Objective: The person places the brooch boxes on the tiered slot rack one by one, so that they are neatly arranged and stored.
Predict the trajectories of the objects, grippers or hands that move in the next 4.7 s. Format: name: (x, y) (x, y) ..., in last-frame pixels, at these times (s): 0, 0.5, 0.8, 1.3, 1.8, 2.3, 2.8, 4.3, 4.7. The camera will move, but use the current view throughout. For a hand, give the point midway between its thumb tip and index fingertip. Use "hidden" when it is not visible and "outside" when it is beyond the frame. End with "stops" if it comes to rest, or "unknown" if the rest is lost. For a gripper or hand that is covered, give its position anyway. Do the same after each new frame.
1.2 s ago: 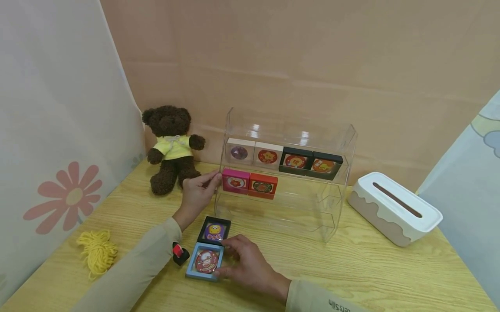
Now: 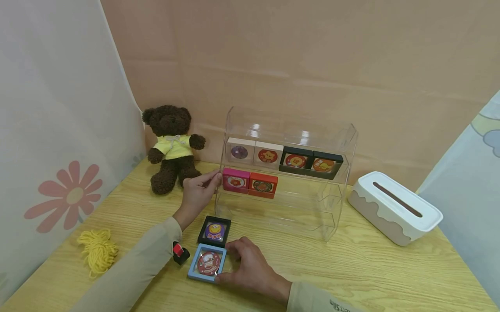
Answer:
light blue brooch box with red badge: (208, 262) (207, 265) (206, 268) (206, 269) (211, 269) (226, 268) (239, 267) (293, 210) (296, 201)
right hand: (221, 268) (220, 270) (220, 268) (221, 265) (228, 267) (245, 265) (259, 263) (315, 214) (321, 203)

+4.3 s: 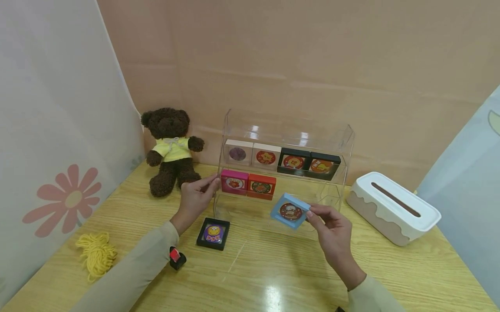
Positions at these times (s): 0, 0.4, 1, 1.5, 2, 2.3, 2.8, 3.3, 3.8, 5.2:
light blue brooch box with red badge: (291, 211) (294, 202) (297, 192) (295, 186) (295, 184) (292, 186) (290, 190) stops
right hand: (314, 215) (319, 204) (321, 192) (319, 185) (316, 182) (311, 185) (308, 188) (307, 190) (309, 190) (234, 229)

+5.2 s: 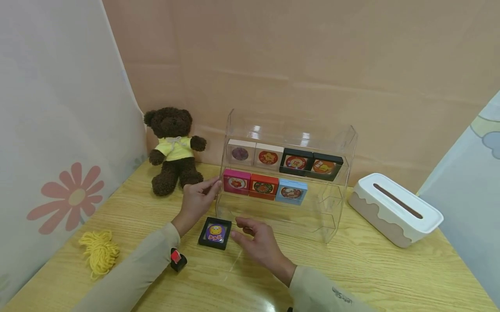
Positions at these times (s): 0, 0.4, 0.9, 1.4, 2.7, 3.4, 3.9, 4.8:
black brooch box with purple and yellow badge: (215, 233) (215, 233) (215, 233) (216, 235) (218, 248) (229, 247) (243, 249) (280, 236)
right hand: (236, 228) (230, 230) (227, 233) (228, 235) (232, 243) (245, 242) (260, 244) (300, 235)

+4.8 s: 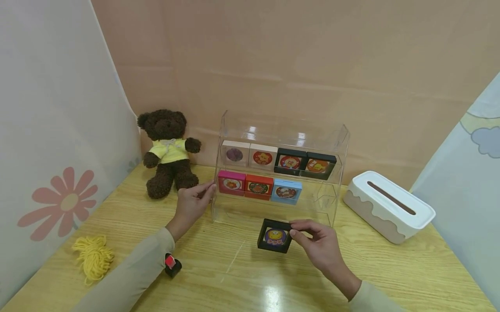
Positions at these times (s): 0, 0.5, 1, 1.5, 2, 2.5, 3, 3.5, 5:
black brooch box with purple and yellow badge: (275, 236) (294, 226) (319, 204) (330, 186) (327, 178) (322, 183) (321, 187) (318, 190) (312, 195)
right hand: (295, 234) (318, 225) (345, 204) (358, 185) (353, 176) (346, 181) (344, 182) (341, 186) (333, 192)

